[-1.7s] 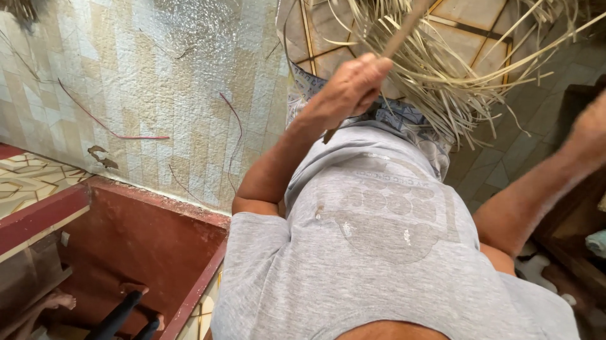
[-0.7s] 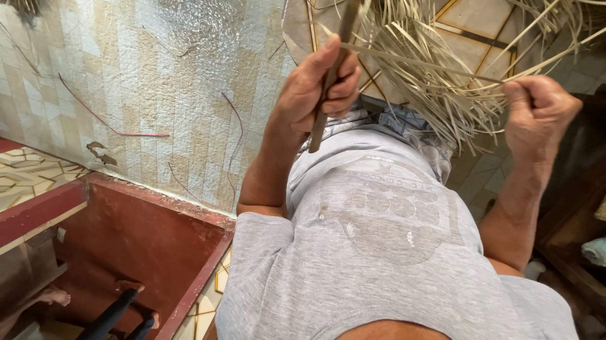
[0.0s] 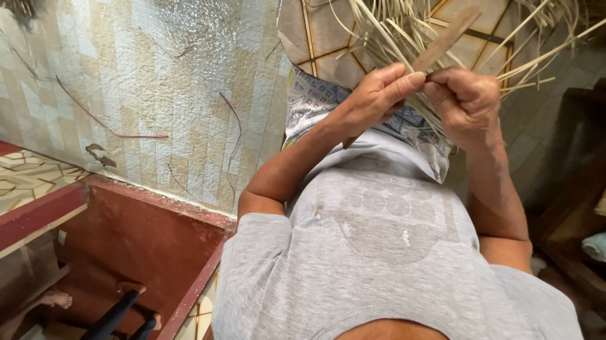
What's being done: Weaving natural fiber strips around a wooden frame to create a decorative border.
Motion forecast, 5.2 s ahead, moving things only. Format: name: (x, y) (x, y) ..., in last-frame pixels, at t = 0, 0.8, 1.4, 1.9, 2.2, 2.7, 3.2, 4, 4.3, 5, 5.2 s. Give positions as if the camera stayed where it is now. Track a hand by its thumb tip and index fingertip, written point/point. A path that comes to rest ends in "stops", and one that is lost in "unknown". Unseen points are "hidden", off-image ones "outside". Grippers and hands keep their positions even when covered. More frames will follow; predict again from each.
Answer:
flat wooden stick: (413, 76) (363, 68) (400, 63) (400, 70) (413, 64) (411, 67) (392, 68) (357, 58) (400, 63) (366, 67) (331, 70)
single pale fiber strip: (502, 77) (469, 89) (498, 78) (506, 78) (494, 83) (430, 78) (442, 81) (495, 84) (421, 66) (427, 77) (429, 73)
left hand: (421, 79)/(402, 92) (360, 52)/(358, 84) (411, 69)/(397, 82) (404, 72)/(393, 87) (416, 74)/(391, 77) (424, 82)/(407, 84) (394, 74)/(385, 93) (379, 70)/(363, 67) (415, 68)/(402, 77) (370, 59)/(360, 90) (330, 55)/(326, 87)
right hand: (427, 81)/(425, 90) (494, 90)/(485, 95) (434, 69)/(429, 65) (436, 70)/(437, 61) (415, 81)/(411, 79) (427, 81)/(427, 84) (449, 82)/(449, 85) (500, 52)/(487, 61) (430, 58)/(427, 60) (456, 82)/(453, 91) (484, 85)/(480, 88)

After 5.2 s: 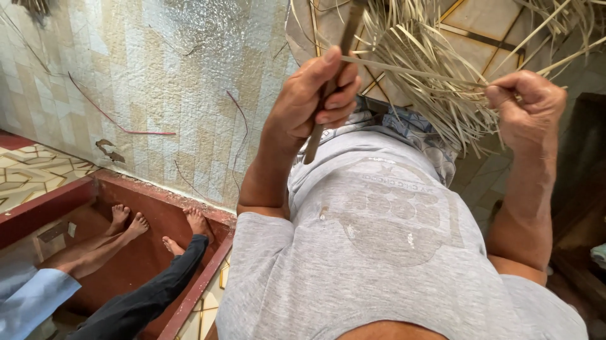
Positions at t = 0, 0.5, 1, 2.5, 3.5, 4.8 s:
flat wooden stick: (335, 74) (336, 60) (371, 65) (358, 67) (359, 65) (350, 60)
single pale fiber strip: (436, 76) (518, 85) (578, 56) (484, 83) (480, 76) (559, 57)
left hand: (335, 59)/(330, 90) (333, 66)/(346, 57) (376, 74)/(365, 77) (363, 55)/(357, 85) (366, 57)/(360, 85) (356, 80)/(347, 82)
right hand: (492, 88)/(488, 91) (542, 66)/(539, 69) (570, 65)/(510, 69) (537, 98)/(529, 101) (523, 86)/(515, 88) outside/(579, 46)

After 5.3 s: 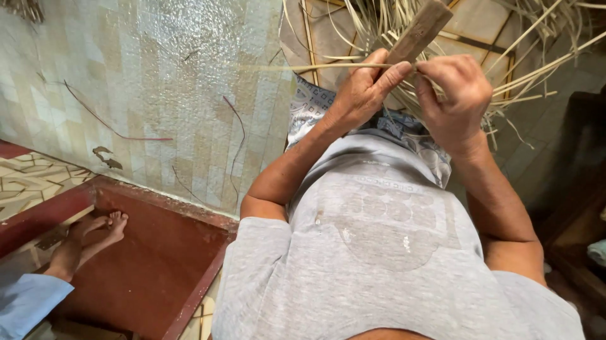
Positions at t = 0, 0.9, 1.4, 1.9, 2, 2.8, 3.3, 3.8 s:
flat wooden stick: (396, 64) (388, 73) (408, 80) (354, 60) (365, 33) hidden hidden hidden
single pale fiber strip: (388, 65) (431, 73) (435, 89) (531, 74) (551, 66) (442, 34) (531, 31) (455, 47)
left hand: (406, 68)/(383, 80) (393, 73)/(383, 94) (416, 89)/(412, 98) (369, 58)/(355, 82) outside/(378, 43) (432, 35)/(423, 48) (237, 4)/(247, 2) (404, 71)/(415, 64)
right hand: (418, 67)/(421, 67) (440, 73)/(445, 76) (430, 91)/(415, 74) (582, 43)/(571, 52) outside/(589, 68) (455, 40)/(445, 46) (559, 44)/(547, 46) (401, 104)/(402, 108)

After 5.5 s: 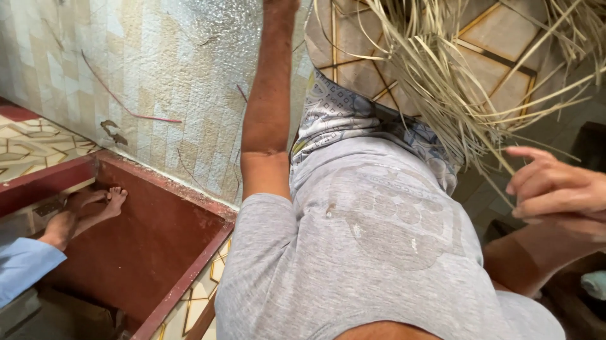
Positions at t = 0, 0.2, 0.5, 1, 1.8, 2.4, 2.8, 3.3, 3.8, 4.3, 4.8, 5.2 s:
single pale fiber strip: (478, 134) (455, 93) (430, 82) (438, 45) (464, 83) (408, 38) (415, 34) (441, 64) (449, 57) (444, 69) (407, 59) hidden
woven piece with loose fiber strands: (428, 68) (428, 68) (428, 68) (428, 68) (427, 60) (408, 71) (404, 71) (402, 73) (399, 70) (402, 73) (413, 75) (405, 80)
right hand: (535, 209)/(514, 208) (488, 121)/(492, 122) (430, 81)/(433, 84) (487, 36)/(476, 45) (416, 81)/(415, 78) (398, 48)/(394, 51) (390, 44)/(387, 46) (396, 45)/(393, 48) (395, 42)/(395, 46) (397, 50)/(397, 56) (419, 55)/(411, 56) (403, 74)/(408, 77)

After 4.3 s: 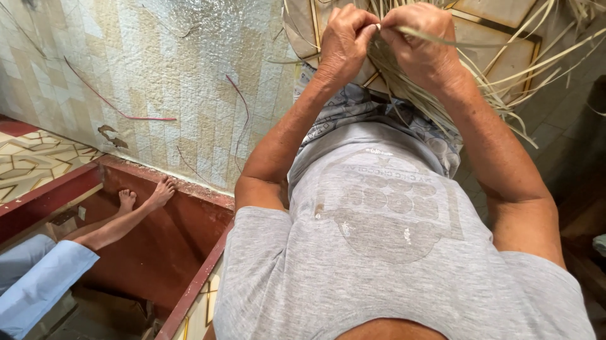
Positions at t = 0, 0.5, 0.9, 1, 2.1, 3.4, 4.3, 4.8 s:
single pale fiber strip: (436, 40) (393, 34) hidden hidden hidden hidden hidden hidden
woven piece with loose fiber strands: (384, 57) (396, 58) (389, 63) (388, 64) (400, 56) (399, 57) (407, 54) (406, 57)
left hand: (375, 27)/(377, 27) (380, 31)/(375, 39) (382, 33)/(374, 38) (381, 33)/(374, 38) (384, 32)/(384, 30) (388, 35)/(385, 38) (386, 29)/(376, 43) (384, 38)/(378, 46)
right hand: (382, 25)/(382, 31) (405, 29)/(396, 31) (391, 49)/(397, 52) (390, 50)/(395, 50) (398, 20)/(391, 22) (403, 47)/(411, 51) (402, 11)/(420, 22) (389, 16)/(397, 19)

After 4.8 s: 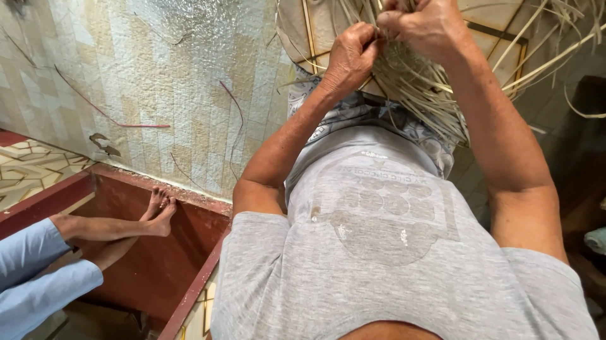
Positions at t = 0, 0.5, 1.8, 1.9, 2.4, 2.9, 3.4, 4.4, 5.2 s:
right hand: (382, 21)/(389, 23) (401, 35)/(407, 27) (398, 48)/(401, 65) (393, 56)/(397, 64) (403, 35)/(392, 27) (399, 22)/(390, 26) (384, 50)/(387, 47) (401, 62)/(395, 61) (395, 27)/(394, 30)

